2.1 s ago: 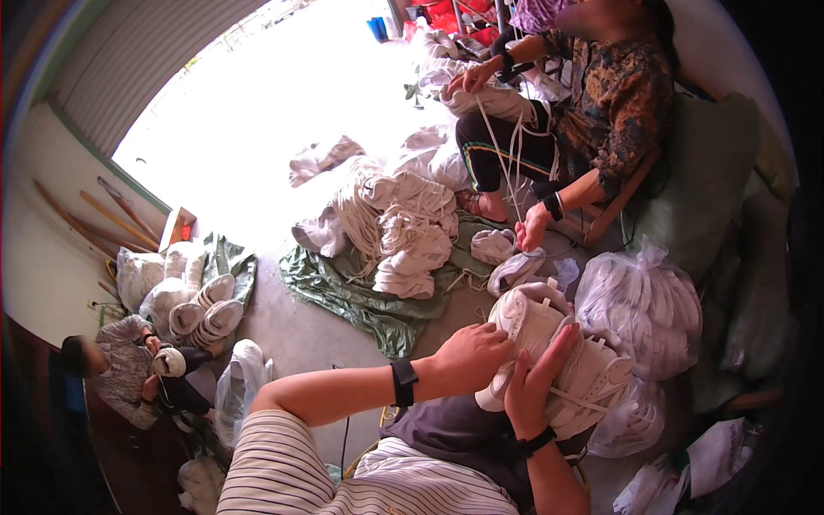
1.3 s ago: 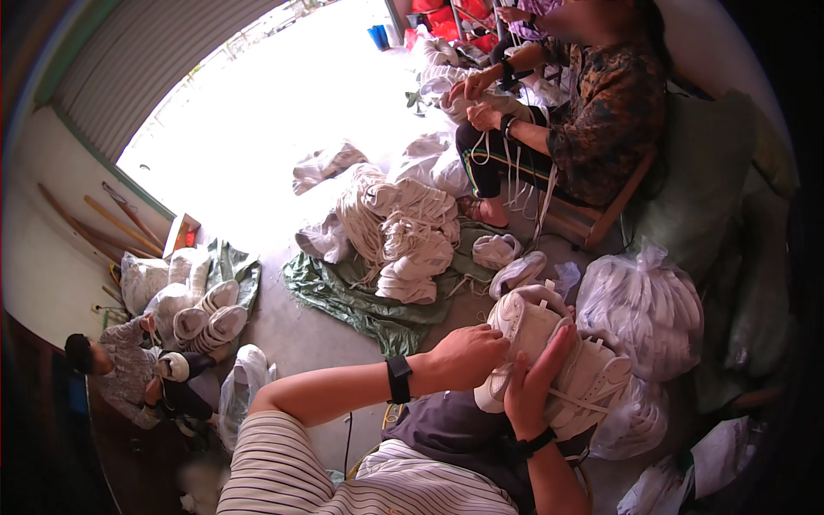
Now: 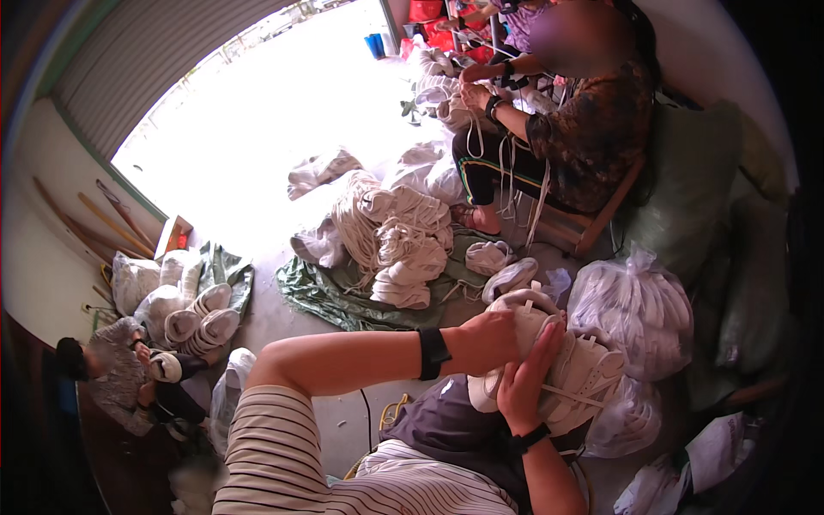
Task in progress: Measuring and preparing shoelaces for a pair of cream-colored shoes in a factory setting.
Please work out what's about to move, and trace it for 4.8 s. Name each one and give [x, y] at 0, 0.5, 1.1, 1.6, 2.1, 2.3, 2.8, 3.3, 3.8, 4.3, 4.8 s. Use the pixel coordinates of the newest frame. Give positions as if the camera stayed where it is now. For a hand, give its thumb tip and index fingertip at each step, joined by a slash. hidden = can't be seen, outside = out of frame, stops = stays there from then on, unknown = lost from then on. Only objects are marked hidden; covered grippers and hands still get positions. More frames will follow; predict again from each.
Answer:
cream sneaker: [520, 345] [517, 329] [511, 340] [511, 351] [486, 373] [480, 369] [481, 362] [504, 328] [506, 334] [500, 336] [511, 333]
flat cream shoelace: [561, 393] [552, 385] [480, 366] [474, 374] [477, 362] [473, 358] [482, 363] [511, 335] [537, 340] [561, 365] [521, 345]
left hand: [507, 350]/[515, 346] [502, 348]/[510, 341] [499, 356]/[500, 344] [497, 365]/[495, 354] [516, 344]/[500, 341] [526, 327]/[514, 332] [519, 333]/[515, 332] [503, 312]/[513, 288] [506, 314]/[513, 297] [497, 319]/[507, 299] [493, 336]/[497, 332]
right hand: [517, 352]/[556, 321] [511, 346]/[550, 314] [504, 350]/[543, 319] [506, 361]/[545, 331] [508, 354]/[540, 324] [508, 351]/[539, 320] [504, 346]/[527, 318] [510, 334]/[515, 338] [635, 322]/[634, 316] [718, 362]/[716, 359] [560, 344]/[569, 342]

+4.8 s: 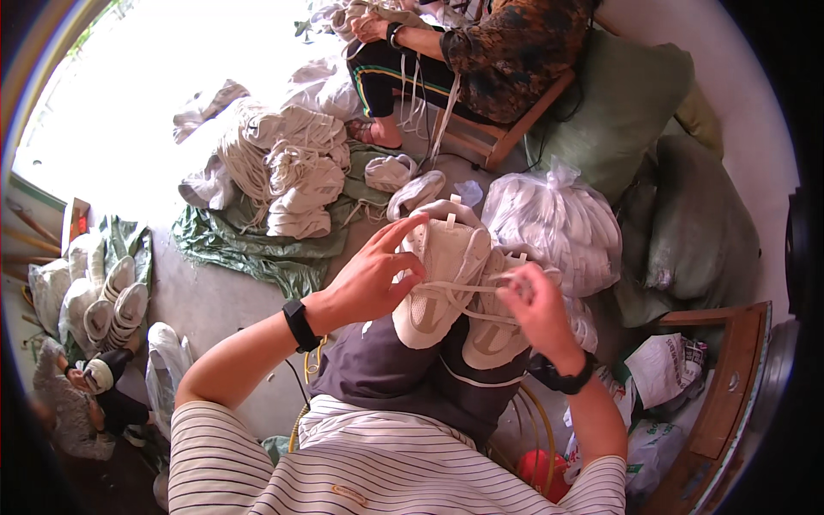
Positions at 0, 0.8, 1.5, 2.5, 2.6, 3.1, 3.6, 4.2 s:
flat cream shoelace: [457, 288] [474, 271] [476, 262] [472, 318] [465, 332] [461, 339] [486, 331] [428, 254]
left hand: [418, 280]/[423, 274] [417, 282]/[416, 278] [445, 297]/[435, 214] [451, 269]/[473, 242] [456, 291]/[470, 277] [460, 317]/[455, 305] [501, 354]/[512, 337] [248, 138]/[255, 116]
right hand: [510, 284]/[522, 280] [577, 235]/[581, 257] [572, 222]/[572, 242] [537, 344]/[537, 372] [513, 375]/[499, 382] [504, 379]/[483, 374] [495, 382]/[482, 380] [537, 367]/[520, 361]

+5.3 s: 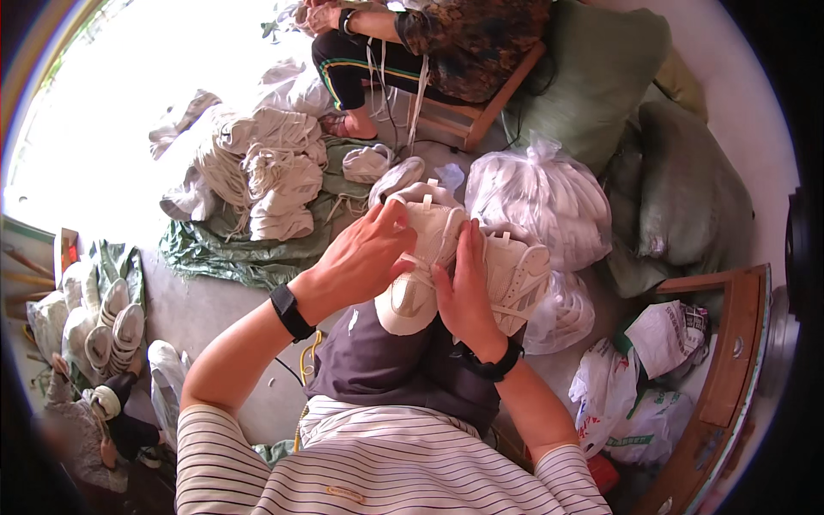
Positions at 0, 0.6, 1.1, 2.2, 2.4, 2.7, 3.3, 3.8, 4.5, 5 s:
cream sneaker: [420, 257] [416, 255] [420, 255] [431, 279] [423, 278] [432, 282] [418, 269] [420, 261] stops
flat cream shoelace: [422, 270] [415, 263] [349, 227] [233, 268] [210, 279] [222, 281] [239, 264] [413, 378] [403, 361] [417, 350]
left hand: [411, 267]/[413, 245] [406, 262]/[404, 247] [269, 191]/[268, 190] [45, 272]/[43, 271] [30, 288]/[28, 288] [32, 285]/[31, 287] [30, 229]/[32, 230] [318, 262]/[324, 257] [389, 259]/[378, 263] [390, 262]/[383, 256]
right hand: [442, 267]/[472, 219] [433, 261]/[467, 220] [440, 262]/[474, 219] [462, 290]/[497, 239] [460, 290]/[495, 240] [464, 295]/[501, 247] [421, 302]/[430, 298] outside outside/[383, 500] [370, 474]/[377, 455]

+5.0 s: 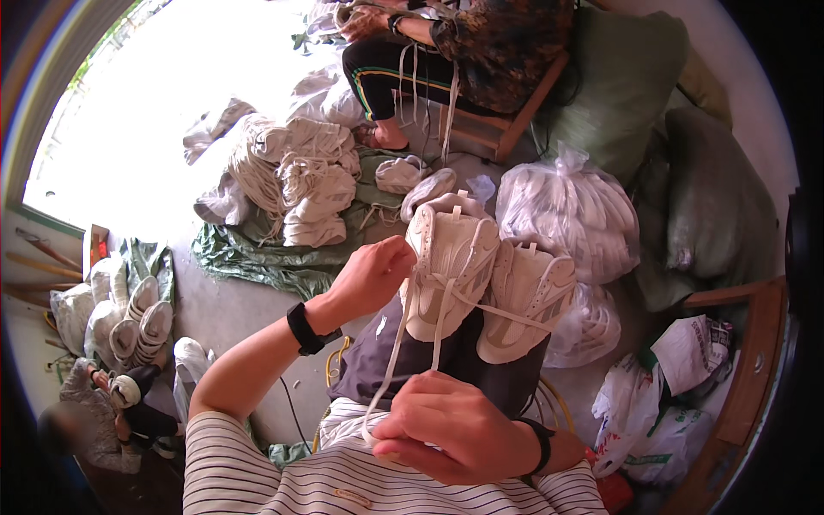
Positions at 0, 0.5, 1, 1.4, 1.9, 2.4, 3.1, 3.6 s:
cream sneaker: [448, 265] [442, 267] [439, 264] [439, 266] [438, 270] stops
flat cream shoelace: [435, 345] [429, 336] [427, 327] [424, 329] [422, 326] [411, 296] [419, 286] [425, 286]
left hand: [416, 266]/[409, 260] [418, 268]/[412, 265] [421, 265]/[428, 244] [419, 266]/[434, 244] [423, 266]/[418, 257] [432, 283]/[418, 260] [455, 264]/[446, 261] [424, 260]/[424, 240]
right hand: [380, 451]/[388, 434] [462, 290]/[474, 244] [454, 262]/[488, 223] [445, 258]/[487, 222] [449, 272]/[485, 229] [436, 276]/[483, 238] [446, 279]/[489, 243] [441, 281]/[442, 261]

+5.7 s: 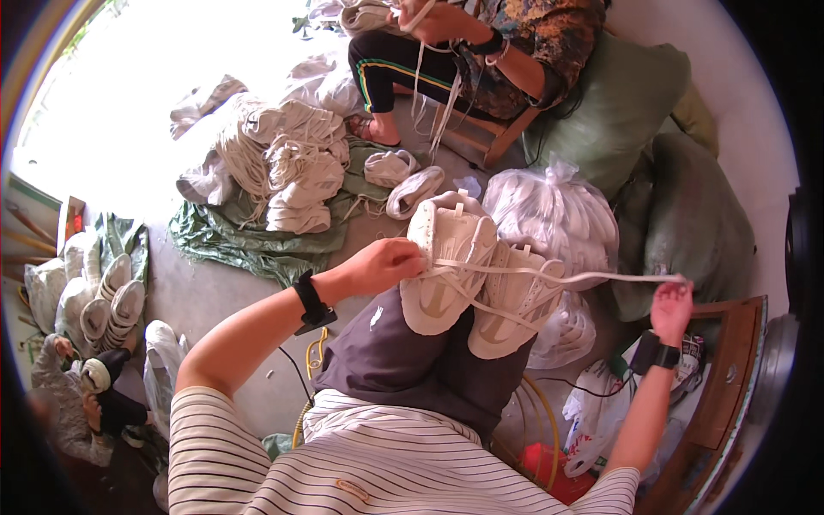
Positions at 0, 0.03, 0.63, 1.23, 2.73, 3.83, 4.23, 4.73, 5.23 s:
cream sneaker: [445, 263] [445, 263] [445, 263] [458, 259] [468, 261] [482, 245] [476, 250] [471, 257] [456, 257]
flat cream shoelace: [502, 270] [503, 271] [470, 271] [469, 266] [492, 253] [513, 240] [511, 266] [454, 267] [465, 269]
left hand: [424, 260]/[415, 269] [423, 262]/[415, 271] [422, 253]/[423, 274] [445, 267]/[437, 248] [464, 267]/[454, 231] [474, 268]/[474, 193] [474, 264]/[463, 201] [416, 265]/[408, 207] [438, 266]/[460, 205]
right hand: [699, 288]/[691, 291] [692, 278]/[685, 285] [520, 256]/[516, 261] [496, 270]/[506, 262] [588, 226]/[586, 248] [606, 202]/[605, 226] [555, 309]/[539, 311] [494, 319]/[502, 305] [519, 288]/[521, 282]

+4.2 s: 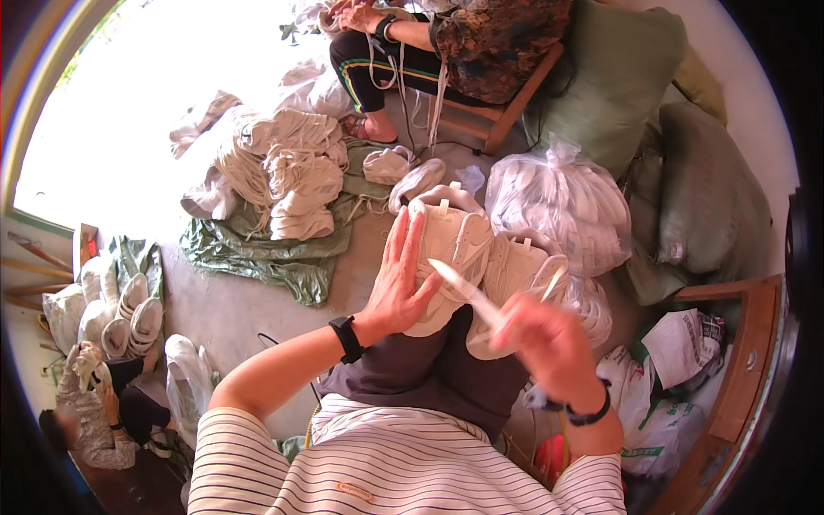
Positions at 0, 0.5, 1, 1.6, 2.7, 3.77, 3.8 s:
cream sneaker: [443, 260] [435, 270] [418, 270] [433, 260] [518, 268] [671, 359] [671, 359]
flat cream shoelace: [461, 286] [417, 281] [429, 282] [485, 274] [587, 312] [603, 269] [602, 260]
left hand: [442, 274]/[425, 209] [384, 278]/[372, 220] [403, 280]/[417, 216] [419, 265]/[436, 209] [496, 269]/[519, 221] [715, 318]/[656, 336] [738, 318]/[674, 335]
right hand: [510, 333]/[495, 333] [463, 333]/[470, 319] [487, 301]/[490, 293] [605, 287]/[605, 284] [737, 354]/[737, 351] [585, 292]/[575, 289] [560, 292]/[552, 290]

